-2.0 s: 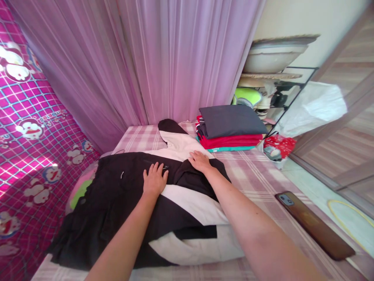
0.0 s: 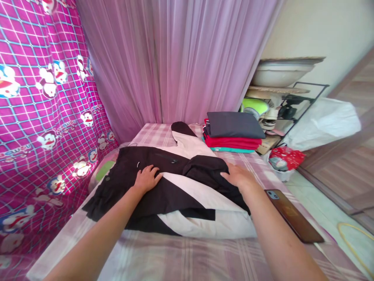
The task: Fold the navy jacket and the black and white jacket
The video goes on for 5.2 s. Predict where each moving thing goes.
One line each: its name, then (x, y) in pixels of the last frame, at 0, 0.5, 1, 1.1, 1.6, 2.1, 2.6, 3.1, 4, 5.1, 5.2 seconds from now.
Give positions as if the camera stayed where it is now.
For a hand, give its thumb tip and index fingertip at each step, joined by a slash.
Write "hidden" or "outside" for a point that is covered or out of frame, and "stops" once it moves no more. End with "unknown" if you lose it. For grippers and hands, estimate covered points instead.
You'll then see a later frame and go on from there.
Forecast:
black and white jacket: (171, 189) (166, 191) (166, 184) (166, 184) (167, 184) (166, 184) (165, 183) (165, 185) (167, 180) (167, 177) (168, 176)
left hand: (161, 173)/(158, 170) (165, 160)/(161, 153) (152, 152)/(149, 148) (149, 149)/(145, 147) (173, 153)/(171, 148) (148, 150)/(144, 147) (148, 149)/(145, 147) unknown
right hand: (220, 173)/(224, 165) (193, 144)/(191, 146) (204, 148)/(202, 147) (204, 147)/(201, 147) (203, 148)/(201, 147) (203, 147)/(200, 146) (215, 149)/(215, 148) (215, 151)/(218, 150) (213, 150)/(214, 148) stops

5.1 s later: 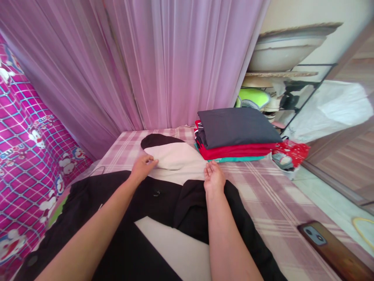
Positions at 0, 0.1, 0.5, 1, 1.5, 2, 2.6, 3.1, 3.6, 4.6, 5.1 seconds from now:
black and white jacket: (149, 222) (149, 223) (149, 222) (150, 218) (150, 221) (151, 228) (154, 227) (154, 228) (149, 227) (147, 256) (143, 269)
left hand: (156, 161)/(154, 163) (156, 169)/(152, 173) (152, 155)/(149, 161) (166, 153)/(170, 150) (155, 156)/(152, 150) (160, 215)/(159, 218) (151, 208)/(149, 214) (118, 177)/(119, 168) (115, 178)/(118, 174) (87, 227)/(106, 215) (151, 221)/(153, 200)
right hand: (210, 163)/(212, 161) (211, 164)/(213, 161) (209, 165)/(211, 162) (208, 165)/(210, 161) (212, 162)/(212, 160) (205, 156)/(201, 153) (183, 187)/(181, 177) (171, 229)/(157, 206) (170, 172)/(172, 162) unknown

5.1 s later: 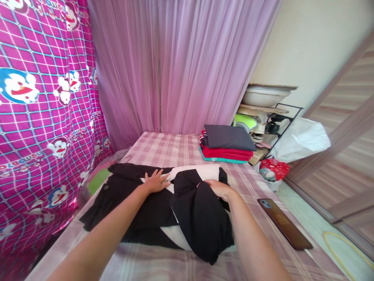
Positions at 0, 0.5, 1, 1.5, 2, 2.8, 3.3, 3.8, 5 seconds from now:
black and white jacket: (165, 203) (165, 203) (164, 206) (167, 204) (167, 206) (167, 205) (177, 194) (180, 194) (182, 193)
left hand: (170, 182)/(170, 174) (168, 179)/(169, 174) (168, 178)/(169, 174) (192, 173)/(187, 168) (147, 171)/(142, 166) (132, 166)/(134, 163) (155, 158)/(155, 155) (152, 163)/(144, 156) (176, 160)/(172, 157)
right hand: (200, 191)/(197, 189) (192, 158)/(189, 156) (200, 174)/(201, 169) (200, 174)/(201, 169) (200, 175)/(201, 169) (212, 168)/(217, 165) (206, 162)/(208, 155) (203, 169)/(205, 164) (191, 171)/(192, 166)

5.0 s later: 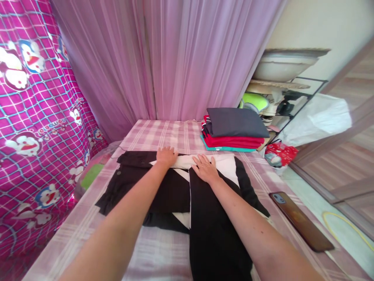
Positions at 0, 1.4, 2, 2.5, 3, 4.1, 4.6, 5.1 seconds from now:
left hand: (174, 153)/(170, 149) (179, 159)/(177, 154) (148, 159)/(143, 153) (127, 152)/(125, 152) unknown
right hand: (193, 165)/(193, 158) (209, 152)/(205, 151) (208, 154)/(205, 154) stops

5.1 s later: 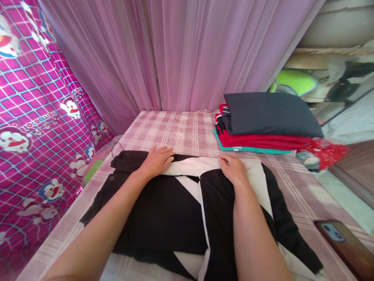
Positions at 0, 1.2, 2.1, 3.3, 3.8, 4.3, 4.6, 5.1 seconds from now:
black and white jacket: (188, 205) (189, 207) (188, 205) (189, 214) (184, 209) stops
left hand: (172, 158)/(176, 153) (165, 165)/(164, 154) (150, 162)/(144, 152) (189, 219)/(203, 218) (193, 239)/(204, 205) (214, 224)/(222, 218) (159, 172)/(158, 176) (152, 164)/(150, 158)
right hand: (220, 159)/(216, 158) (232, 159)/(240, 158) (204, 166)/(205, 157) (263, 200)/(248, 196) (220, 166)/(226, 162) (226, 168)/(230, 171) (232, 169)/(232, 175) (242, 174)/(236, 174)

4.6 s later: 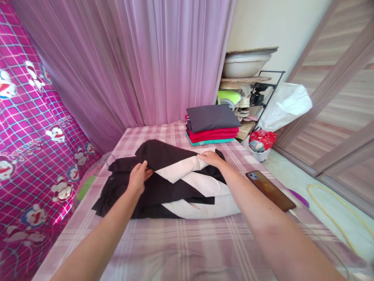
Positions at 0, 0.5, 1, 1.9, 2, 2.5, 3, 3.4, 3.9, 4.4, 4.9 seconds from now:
left hand: (148, 162)/(148, 166) (143, 161)/(140, 159) (135, 162)/(130, 153) (132, 175)/(132, 170) (131, 174)/(130, 169) (150, 160)/(150, 156) unknown
right hand: (197, 156)/(200, 161) (203, 157)/(201, 158) (195, 151)/(198, 152) (183, 155)/(183, 151) (189, 153)/(190, 148) (163, 158)/(161, 154) (181, 157)/(185, 152) (192, 154)/(198, 151) (174, 160)/(178, 155) (190, 155)/(194, 151) (171, 160)/(173, 155)

